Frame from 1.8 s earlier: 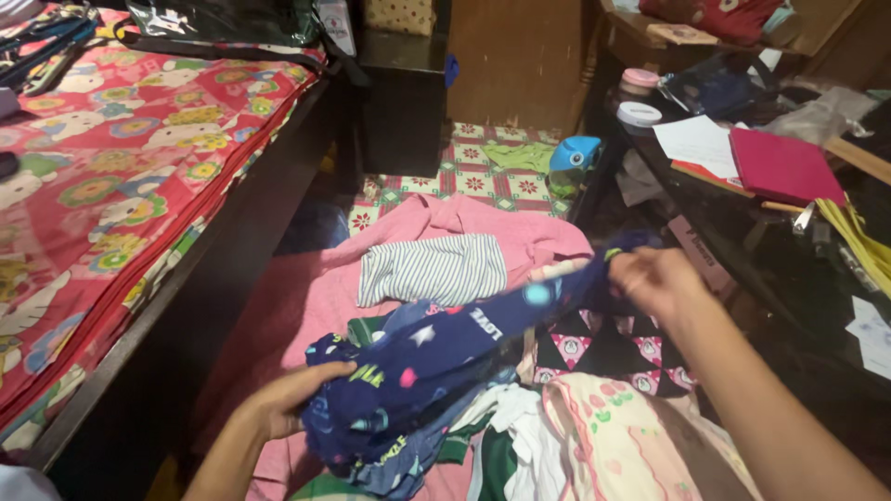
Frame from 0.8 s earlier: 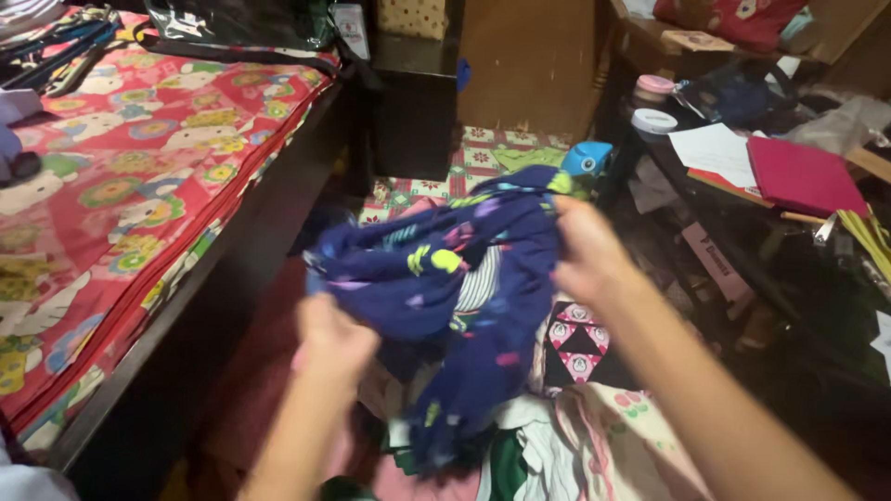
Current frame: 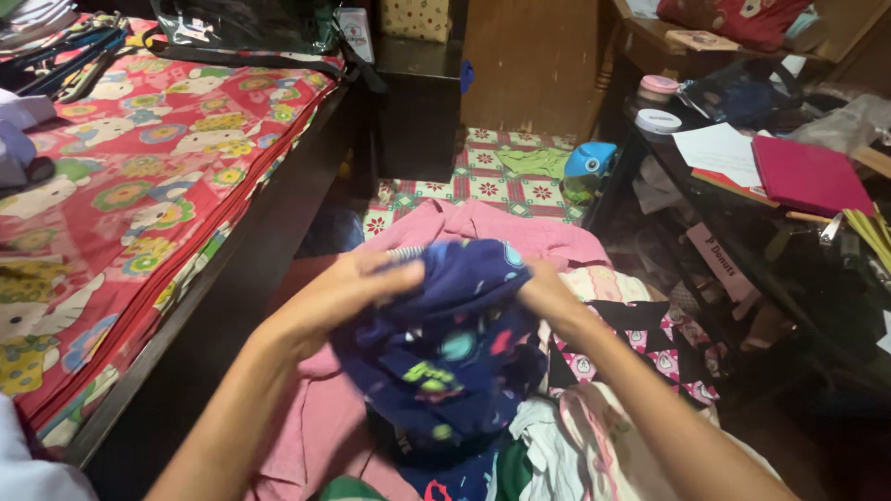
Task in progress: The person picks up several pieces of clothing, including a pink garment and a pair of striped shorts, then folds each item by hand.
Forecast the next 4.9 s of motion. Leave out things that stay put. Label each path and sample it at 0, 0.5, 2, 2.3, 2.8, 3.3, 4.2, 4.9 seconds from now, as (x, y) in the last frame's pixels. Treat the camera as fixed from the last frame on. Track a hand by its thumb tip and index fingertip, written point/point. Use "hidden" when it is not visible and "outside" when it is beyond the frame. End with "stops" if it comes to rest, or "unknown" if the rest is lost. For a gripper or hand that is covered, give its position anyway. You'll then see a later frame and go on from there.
navy patterned pants: (443, 355) (457, 374) (480, 373) (470, 364) (481, 379) (486, 378) (458, 385) (468, 393)
left hand: (412, 268)/(429, 267) (410, 308)/(409, 287) (506, 349)/(512, 334) (457, 322)/(448, 313) (484, 350)/(474, 339) (492, 348)/(485, 319) (432, 331)/(424, 327) (450, 350)/(436, 346)
right hand: (495, 282)/(489, 284) (525, 298)/(512, 271) (538, 316)/(530, 282) (511, 316)/(497, 305) (511, 320)/(504, 303) (518, 319)/(521, 303) (472, 365)/(463, 340) (494, 363)/(475, 343)

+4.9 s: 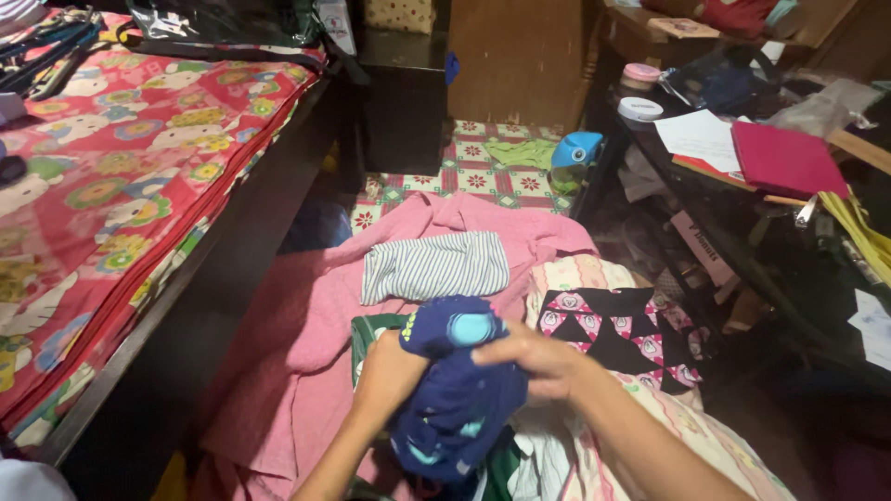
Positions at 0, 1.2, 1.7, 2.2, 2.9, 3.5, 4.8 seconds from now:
navy patterned pants: (457, 390) (448, 401) (433, 370) (410, 377) (406, 351) (420, 341) (433, 350)
left hand: (438, 347)/(425, 344) (429, 376)/(456, 374) (388, 342)/(407, 342) (309, 332)/(321, 325) (388, 278)/(396, 274) (364, 274)/(356, 288) (348, 329)/(393, 313)
right hand: (481, 359)/(463, 339) (456, 396)/(443, 375) (518, 291)/(514, 287) (585, 239)/(578, 234) (494, 305)/(482, 297) (539, 246)/(529, 233) (574, 239)/(552, 226)

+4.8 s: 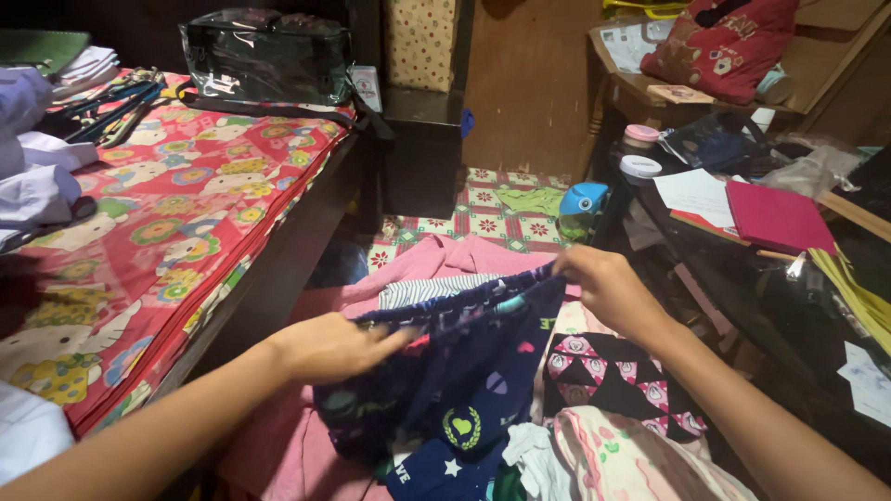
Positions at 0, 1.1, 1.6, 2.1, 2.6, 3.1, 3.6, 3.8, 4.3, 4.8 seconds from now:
navy patterned pants: (445, 383) (443, 302) (421, 318) (445, 283) (458, 208) (417, 281) (461, 344) (467, 332) (476, 283) (443, 263)
left hand: (367, 362)/(409, 347) (401, 239)/(457, 173) (372, 265)/(405, 183) (328, 264)/(346, 183) (318, 180)/(331, 119) (306, 159)/(320, 157) (358, 271)/(377, 284) (391, 280)/(402, 275) (408, 187)/(412, 177) (365, 146)/(364, 159)
right hand: (577, 281)/(556, 269) (473, 365)/(465, 365) (475, 326)/(457, 326) (565, 208)/(556, 197) (593, 109)/(564, 115) (546, 259)/(533, 262) (543, 290)/(546, 267) (558, 258)/(552, 240) (558, 197)/(564, 165) (544, 161)/(532, 126)

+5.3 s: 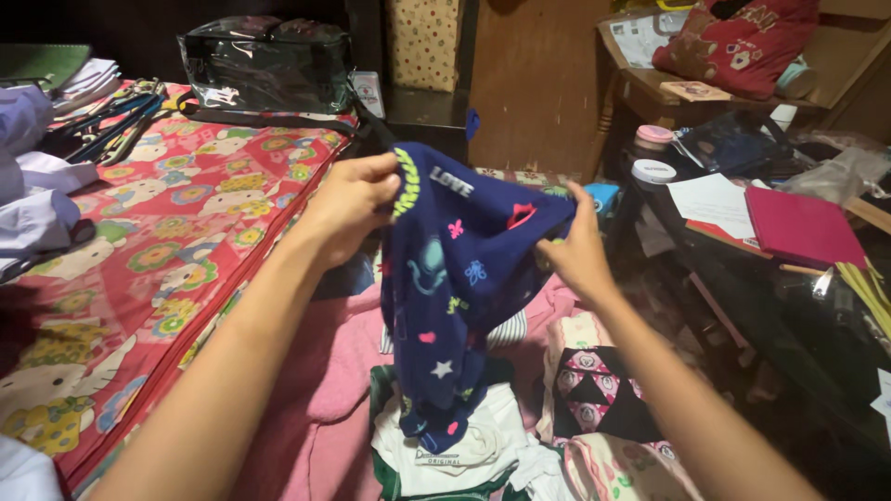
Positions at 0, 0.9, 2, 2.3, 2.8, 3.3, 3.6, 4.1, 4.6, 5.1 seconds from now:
navy patterned pants: (452, 271) (460, 270) (441, 284) (449, 277) (469, 267) (444, 250) (463, 274) (452, 283) (457, 302) (440, 360)
left hand: (399, 178)/(422, 167) (397, 134)/(409, 131) (371, 181)/(376, 177) (364, 177)/(372, 170) (380, 157)/(377, 145) (373, 90)/(324, 59) (367, 163)/(360, 162) (365, 189)/(349, 172) (369, 165)/(363, 164) (355, 411)/(362, 397)
right hand: (535, 239)/(566, 178) (580, 231)/(537, 227) (573, 192)/(543, 190) (569, 169)/(562, 168) (561, 129)/(553, 128) (559, 96)/(561, 128) (576, 134)/(557, 155) (578, 178)/(579, 176) (563, 159)/(557, 151) (603, 396)/(591, 389)

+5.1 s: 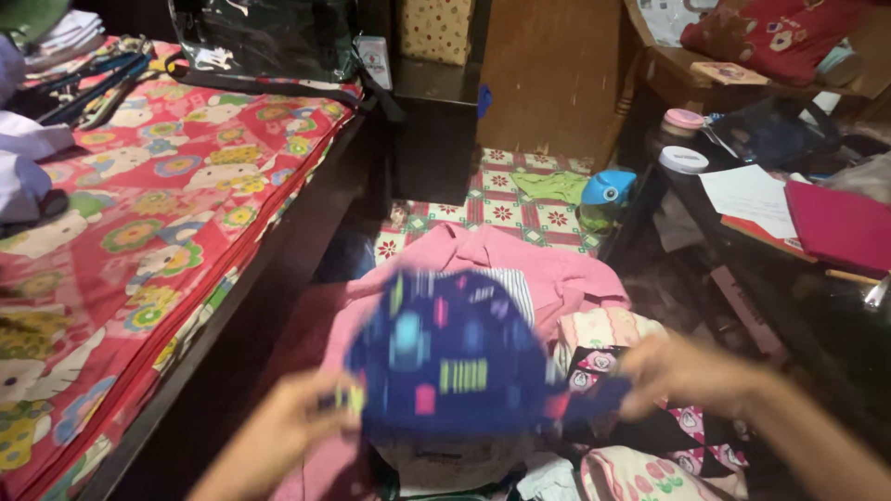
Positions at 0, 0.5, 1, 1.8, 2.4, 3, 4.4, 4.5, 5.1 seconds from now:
navy patterned pants: (448, 359) (451, 387) (442, 395) (448, 408) stops
blue and white striped shorts: (508, 288) (508, 288) (508, 288) (508, 288) (465, 291) (498, 254) outside outside outside
left hand: (355, 417)/(363, 401) (405, 346)/(387, 320) (431, 446)/(442, 412) (487, 427)/(467, 384) (487, 422)/(466, 383) (473, 397)/(421, 355) (441, 466)/(401, 452) (452, 445)/(414, 443) (403, 300)/(424, 301)
right hand: (629, 408)/(615, 399) (530, 340)/(532, 326) (519, 397)/(512, 392) (505, 322)/(501, 323) (500, 325)/(520, 316) (487, 274)/(488, 269) (508, 368)/(501, 364) (504, 368)/(493, 360) (443, 347)/(435, 338)

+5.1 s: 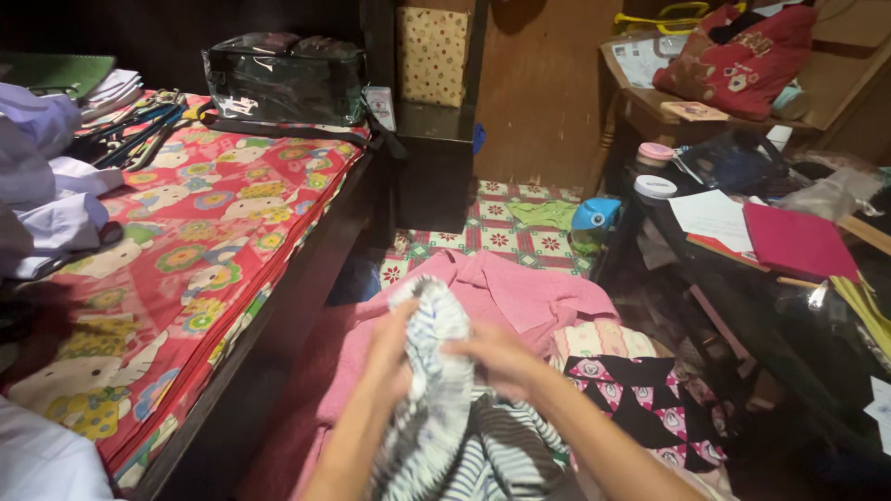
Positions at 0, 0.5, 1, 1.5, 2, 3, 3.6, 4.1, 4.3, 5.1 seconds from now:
blue and white striped shorts: (443, 404) (460, 392) (451, 414) (468, 413) (458, 416) (462, 429) (469, 375) (460, 410) (459, 410) (447, 398)
left hand: (416, 300)/(433, 302) (409, 322)/(422, 326) (383, 370)/(371, 346) (457, 370)/(464, 350) (439, 349)/(452, 353) (436, 375)/(428, 365) (442, 293)/(447, 261) (430, 395)/(445, 363) (438, 377)/(434, 370) (421, 314)/(426, 323)
right hand: (451, 339)/(443, 333) (484, 355)/(496, 308) (486, 365)/(473, 359) (502, 335)/(504, 332) (474, 368)/(481, 353) (487, 374)/(469, 375) (490, 232)/(486, 229) (505, 330)/(490, 294) (487, 323)/(475, 302) (471, 365)/(456, 342)

